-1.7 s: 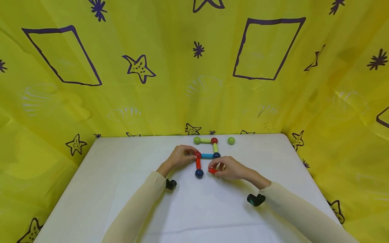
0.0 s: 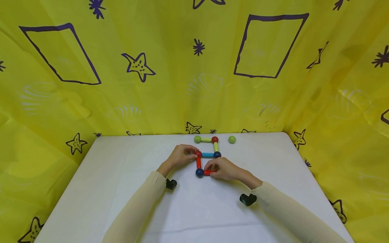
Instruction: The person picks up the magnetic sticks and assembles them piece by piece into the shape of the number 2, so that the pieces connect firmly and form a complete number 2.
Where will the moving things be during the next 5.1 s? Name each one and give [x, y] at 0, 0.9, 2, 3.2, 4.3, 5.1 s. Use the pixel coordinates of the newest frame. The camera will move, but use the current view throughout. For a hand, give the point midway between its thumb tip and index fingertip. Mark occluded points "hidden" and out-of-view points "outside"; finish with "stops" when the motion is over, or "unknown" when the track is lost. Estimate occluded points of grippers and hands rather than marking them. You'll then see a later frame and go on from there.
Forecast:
light green magnetic ball: [232, 140] [232, 140] [232, 140] [232, 140] [231, 153] [227, 167]

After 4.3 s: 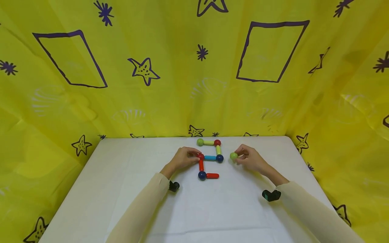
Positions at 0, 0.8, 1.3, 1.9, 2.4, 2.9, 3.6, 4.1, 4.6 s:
light green magnetic ball: [233, 156] [229, 170] [225, 174] stops
left hand: [203, 157] [203, 157] [203, 157] [203, 157] [203, 157] [204, 156] [213, 165] [219, 175] [218, 176]
right hand: [238, 158] [233, 172] [229, 175] [228, 176] unknown

